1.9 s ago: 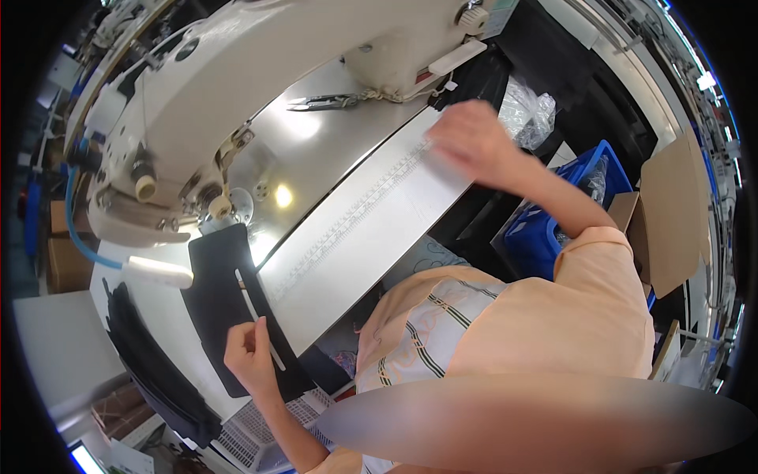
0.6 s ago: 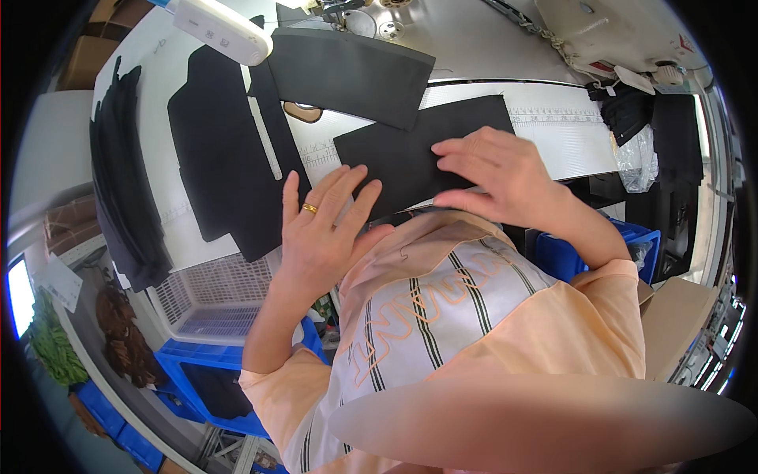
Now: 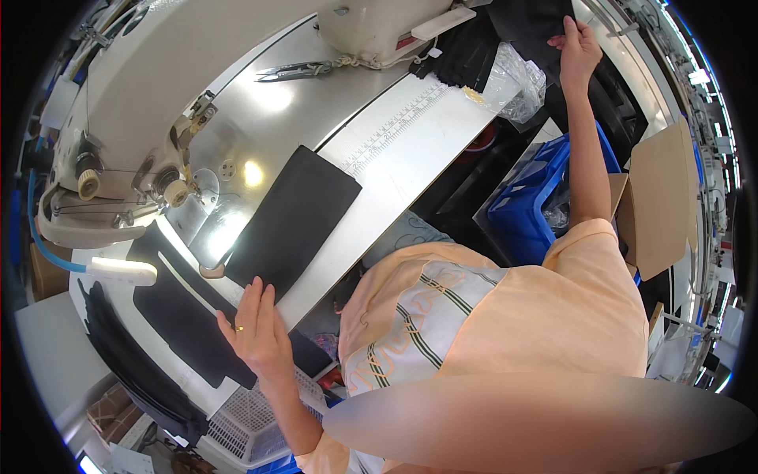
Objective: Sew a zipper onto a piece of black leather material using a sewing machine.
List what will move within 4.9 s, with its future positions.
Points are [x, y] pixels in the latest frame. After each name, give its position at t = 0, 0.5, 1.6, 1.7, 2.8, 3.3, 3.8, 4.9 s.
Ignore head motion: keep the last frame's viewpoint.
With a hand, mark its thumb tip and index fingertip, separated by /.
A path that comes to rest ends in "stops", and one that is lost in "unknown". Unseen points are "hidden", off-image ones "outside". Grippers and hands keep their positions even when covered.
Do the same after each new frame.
black rectangular lining piece: [294, 223] [279, 232] [269, 251] [279, 219] [297, 258] [297, 256] [320, 265] [304, 250]
black metal-toothed zipper: hidden hidden hidden hidden hidden [478, 70] [280, 272] [274, 262]
left hand: [265, 309]/[266, 289] [263, 309]/[256, 291] [260, 295]/[257, 290] [263, 297]/[259, 291] [256, 263]/[237, 240] [254, 260]/[237, 237] [261, 266]/[248, 244] [253, 257]/[249, 245]
right hand: [559, 18]/[558, 14] [377, 197]/[349, 171] [309, 266]/[272, 238] [313, 286]/[271, 255] [478, 72]/[468, 62] [496, 49]/[482, 39] [274, 242]/[250, 245] [264, 229]/[240, 221]

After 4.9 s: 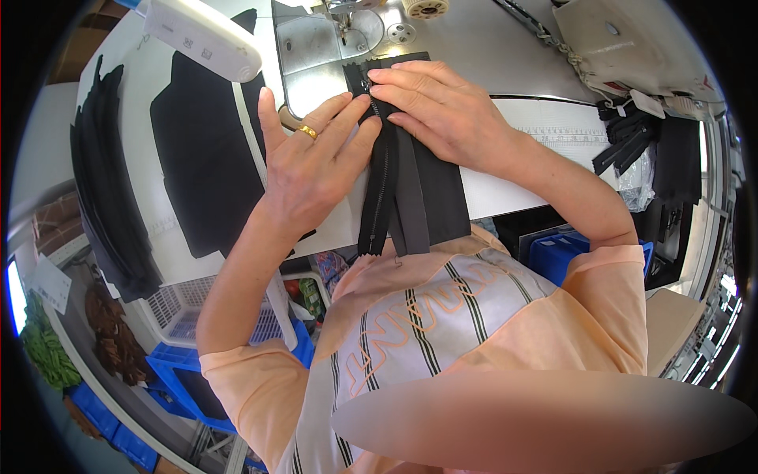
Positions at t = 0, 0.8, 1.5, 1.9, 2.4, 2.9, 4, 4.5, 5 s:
black leather panel with slot: [207, 154] [207, 154] [207, 154] [207, 154] [207, 154] [207, 154] [281, 174] [337, 160] [340, 165]
black rectangular lining piece: [426, 172] [418, 137] [425, 138] [436, 164] [439, 170] [436, 164] [506, 161] [505, 163] [470, 176]
black metal-toothed zipper: [381, 160] [378, 145] [392, 151] [393, 149] [394, 150] [396, 140] [487, 136] [483, 137] [440, 146]
left hand: [358, 137]/[368, 122] [350, 106]/[354, 92] [356, 113]/[354, 85] [378, 136]/[360, 90] [375, 136]/[359, 89] [301, 221]/[274, 166] [317, 267]/[331, 238] [374, 241]/[383, 209] [372, 260]/[378, 217]
right hand: [393, 118]/[381, 91] [389, 250]/[368, 224] [419, 239]/[395, 221] [390, 95]/[383, 76] [399, 130]/[387, 94] [400, 125]/[392, 90] [496, 115]/[497, 86] [493, 115]/[494, 88] [451, 125]/[449, 92]

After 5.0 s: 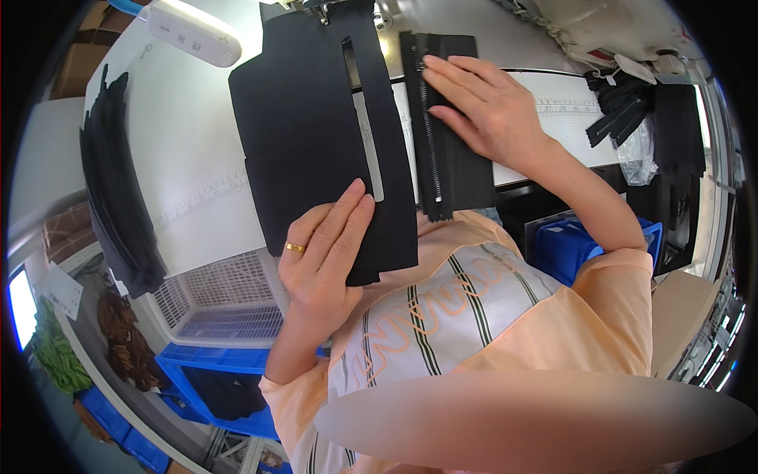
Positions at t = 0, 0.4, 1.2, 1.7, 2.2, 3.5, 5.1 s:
black rectangular lining piece: [459, 154] [437, 171] [437, 166] [436, 166] [436, 167] [432, 164] [422, 142]
black metal-toothed zipper: [428, 127] [377, 130] [380, 127] [378, 126] [379, 129] [374, 121] [358, 96]
left hand: [365, 242]/[367, 196] [360, 252]/[374, 203] [358, 253]/[383, 208] [360, 252]/[382, 208] [386, 255]/[380, 212] [370, 223]/[370, 184] [341, 76]/[327, 44]
right hand: [437, 106]/[430, 73] [397, 109]/[379, 81] [407, 109]/[386, 77] [404, 102]/[389, 77] [406, 107]/[392, 82] [396, 102]/[388, 82] [385, 100]/[363, 56]

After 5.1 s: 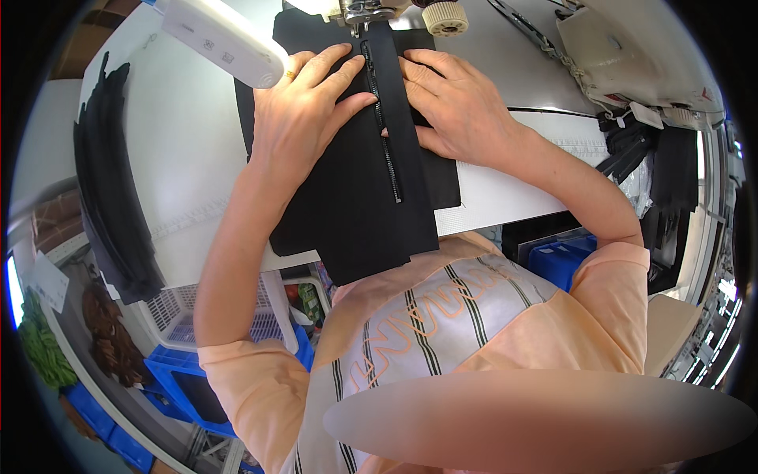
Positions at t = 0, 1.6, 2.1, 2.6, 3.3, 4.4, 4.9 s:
black leather panel with slot: [349, 154] [342, 160] [360, 142] [353, 146] [352, 145] [350, 151] [354, 152]
black rectangular lining piece: [441, 172] [425, 132] [444, 124] [436, 126] [437, 127] [436, 137] [441, 138]
left hand: [366, 95]/[355, 60] [379, 99]/[366, 55] [370, 103]/[359, 57] [370, 101]/[357, 58] [370, 98]/[358, 55] [368, 101]/[357, 64] [376, 119]/[359, 71]

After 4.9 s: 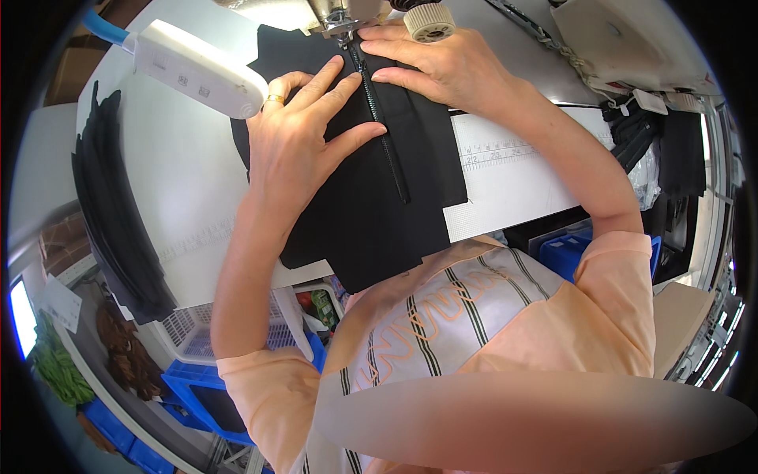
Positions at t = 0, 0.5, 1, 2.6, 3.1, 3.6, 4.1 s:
black leather panel with slot: [353, 164] [350, 151] [345, 145] [331, 143] [314, 138] [345, 144] [345, 143]
black rectangular lining piece: [442, 142] [439, 133] [433, 127] [431, 116] [421, 147] [421, 127] [425, 135]
black metal-toothed zipper: [381, 124] [377, 116] [371, 106] [374, 113] [374, 130] [380, 148] [379, 153]
left hand: [373, 127]/[351, 80] [369, 118]/[349, 70] [362, 106]/[352, 71] [382, 236]/[382, 194] [347, 194]/[367, 170] [333, 152]/[344, 129] [339, 149]/[352, 125]
right hand: [378, 79]/[368, 46] [377, 68]/[371, 40] [376, 56]/[376, 36] [439, 224]/[434, 212] [466, 246]/[469, 239] [409, 185]/[401, 178] [408, 191]/[397, 184]

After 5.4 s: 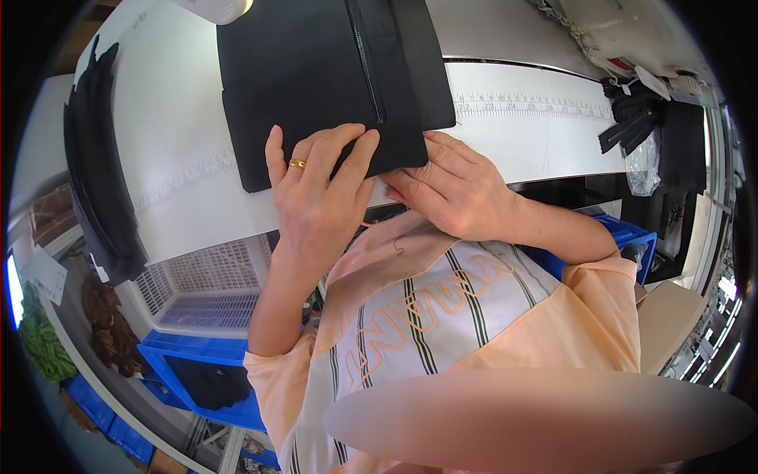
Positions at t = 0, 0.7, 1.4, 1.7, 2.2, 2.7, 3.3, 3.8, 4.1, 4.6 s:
black leather panel with slot: [314, 77] [315, 78] [313, 66] [320, 43] [320, 31] [324, 16] outside outside outside outside
black rectangular lining piece: [429, 65] [430, 66] [422, 39] [422, 33] [421, 31] [414, 14] outside hidden hidden hidden
black metal-toothed zipper: [361, 47] [361, 48] [357, 36] [355, 30] [354, 25] [352, 9] outside outside outside hidden
left hand: [355, 168]/[366, 137] [365, 177]/[369, 140] [379, 166]/[363, 110] [356, 109]/[346, 65] [359, 106]/[345, 61] [348, 79]/[338, 33] [344, 52]/[340, 24] [351, 48]/[343, 15] [345, 40]/[339, 11] [350, 43]/[339, 8]
right hand: [397, 193]/[389, 167] [411, 203]/[401, 177] [422, 138]/[385, 119] [416, 142]/[384, 120] [417, 140]/[387, 118] [410, 112]/[377, 85] [394, 66]/[366, 39] [388, 44]/[373, 18] outside [379, 43]/[364, 11]

